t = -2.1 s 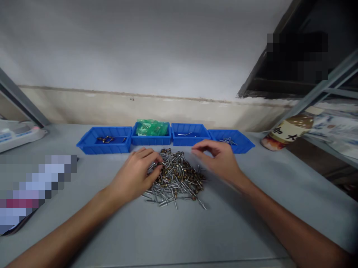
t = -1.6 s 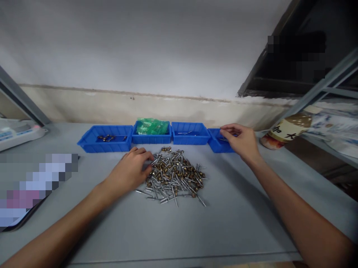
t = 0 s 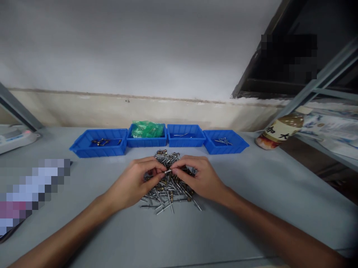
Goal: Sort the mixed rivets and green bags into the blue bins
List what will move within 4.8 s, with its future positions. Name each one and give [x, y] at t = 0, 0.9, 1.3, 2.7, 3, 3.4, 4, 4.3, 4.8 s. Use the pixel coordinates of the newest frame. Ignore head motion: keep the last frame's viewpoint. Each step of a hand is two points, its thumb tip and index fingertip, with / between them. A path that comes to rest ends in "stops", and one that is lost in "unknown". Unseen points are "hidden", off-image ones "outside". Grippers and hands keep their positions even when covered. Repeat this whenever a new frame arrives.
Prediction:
silver rivet: [168, 171] [188, 125] hidden hidden hidden hidden hidden hidden hidden
brass-coloured screw: hidden hidden hidden [164, 169] [163, 169] [125, 137] hidden hidden hidden
brass-coloured screw: hidden hidden hidden hidden hidden hidden hidden [157, 166] [164, 167]
left hand: [165, 173]/[167, 176] [155, 165]/[158, 162] [150, 167]/[156, 165] [161, 168]/[163, 174] [161, 171]/[163, 175] [124, 140]/[123, 142] [156, 171]/[160, 169] [156, 167]/[158, 167] [161, 170]/[163, 167]
right hand: [175, 170]/[172, 171] [192, 126]/[191, 126] [187, 146]/[184, 146] [168, 169]/[166, 169] [167, 169]/[165, 169] [182, 150]/[179, 152] [179, 155]/[172, 154] [178, 155]/[177, 155] [167, 168]/[166, 169]

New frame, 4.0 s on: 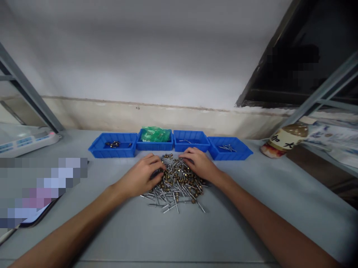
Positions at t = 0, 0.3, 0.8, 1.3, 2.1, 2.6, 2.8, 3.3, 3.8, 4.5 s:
brass-coloured screw: hidden [165, 168] [172, 169] [172, 173] [170, 169] [139, 143] [123, 141] hidden hidden hidden
silver rivet: hidden hidden hidden hidden hidden hidden hidden hidden [177, 160] [174, 174]
left hand: [163, 172]/[167, 172] [163, 169]/[166, 169] [169, 171]/[171, 169] [168, 171]/[168, 174] [167, 170]/[169, 173] [136, 144]/[135, 148] [121, 138]/[122, 141] [148, 155]/[153, 158] [150, 162]/[150, 172] [171, 178]/[169, 180]
right hand: [185, 159]/[178, 158] [183, 159]/[182, 159] [174, 170]/[174, 171] [172, 174]/[173, 174] [172, 171]/[172, 171] [185, 160]/[181, 160] [187, 160]/[183, 160] [184, 163]/[182, 164] [181, 161]/[178, 161] [174, 174]/[170, 171]

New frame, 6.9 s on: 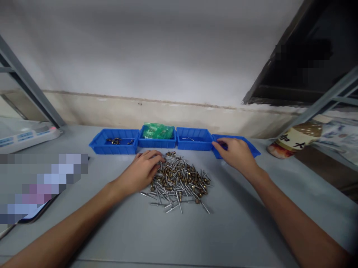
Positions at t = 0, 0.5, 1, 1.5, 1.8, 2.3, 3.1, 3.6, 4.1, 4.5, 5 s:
silver rivet: hidden [161, 157] [163, 154] [169, 168] [172, 167] [184, 158] hidden hidden hidden hidden hidden
silver rivet: hidden hidden hidden hidden hidden hidden hidden [165, 165] [171, 166] stops
left hand: [160, 165]/[166, 163] [156, 164]/[162, 165] [159, 157]/[163, 155] [169, 169]/[175, 166] [171, 168]/[174, 166] [162, 157]/[162, 159] [150, 166]/[154, 164] [161, 166]/[165, 166] [169, 167]/[170, 165] [167, 165]/[168, 167] [166, 166]/[168, 169]
right hand: [214, 142]/[215, 143] [185, 167]/[180, 164] [183, 167]/[179, 164] [179, 171]/[177, 173] [179, 171]/[177, 173] [186, 157]/[187, 163] [188, 155]/[186, 156] [180, 166]/[175, 164] [179, 167]/[176, 173] [181, 164]/[176, 168] [181, 166]/[178, 171]

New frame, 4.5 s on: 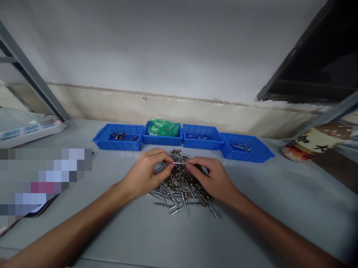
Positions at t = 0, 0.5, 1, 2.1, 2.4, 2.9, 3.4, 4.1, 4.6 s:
silver rivet: [180, 163] [179, 165] [188, 156] hidden hidden hidden hidden hidden hidden
silver rivet: hidden hidden hidden hidden [163, 153] [178, 170] [184, 177] [185, 176] hidden
left hand: [172, 165]/[174, 167] [172, 166]/[174, 169] [169, 164]/[172, 168] [161, 158]/[167, 157] [161, 154]/[165, 156] [183, 175]/[181, 178] [188, 179]/[188, 184] [188, 177]/[184, 180] [163, 161]/[165, 159]
right hand: [187, 164]/[182, 168] [187, 166]/[184, 171] [193, 159]/[195, 166] [195, 161]/[190, 161] [196, 160]/[192, 160] [189, 177]/[181, 164] [188, 182]/[177, 168] [184, 186]/[180, 167] [238, 130]/[247, 119]

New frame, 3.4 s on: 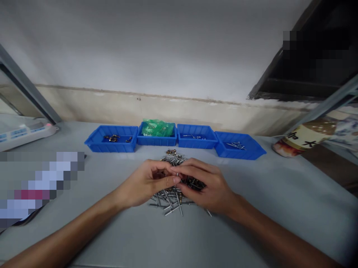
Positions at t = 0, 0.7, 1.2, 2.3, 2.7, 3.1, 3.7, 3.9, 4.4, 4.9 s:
left hand: [180, 178]/[181, 183] [181, 176]/[177, 180] [157, 161]/[159, 160] [171, 175]/[174, 175] [175, 176]/[173, 162] [178, 181]/[176, 169] [177, 180]/[177, 166] [176, 178]/[176, 166] [178, 181]/[177, 167] [176, 175]/[174, 161]
right hand: [180, 181]/[169, 168] [177, 186]/[172, 167] [230, 128]/[238, 117] [181, 174]/[177, 173] [176, 187]/[177, 184] [176, 192]/[173, 175] [177, 187]/[176, 172] [178, 186]/[177, 172] [178, 186]/[177, 170] [176, 192]/[174, 172]

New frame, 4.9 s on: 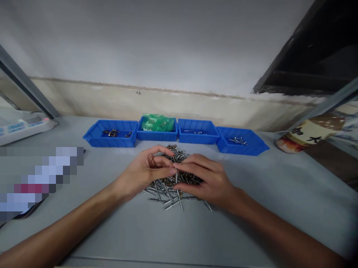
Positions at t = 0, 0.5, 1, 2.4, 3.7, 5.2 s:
silver rivet: [176, 176] [180, 171] [244, 115] hidden hidden hidden
left hand: [177, 170]/[175, 156] [180, 177]/[177, 164] [159, 160]/[163, 155] [150, 163]/[156, 164] [178, 166]/[178, 174] [162, 161]/[164, 159]
right hand: [176, 187]/[175, 167] [180, 182]/[179, 166] [240, 121]/[246, 108] [178, 176]/[172, 176] [178, 172]/[180, 152] [183, 167]/[181, 149]

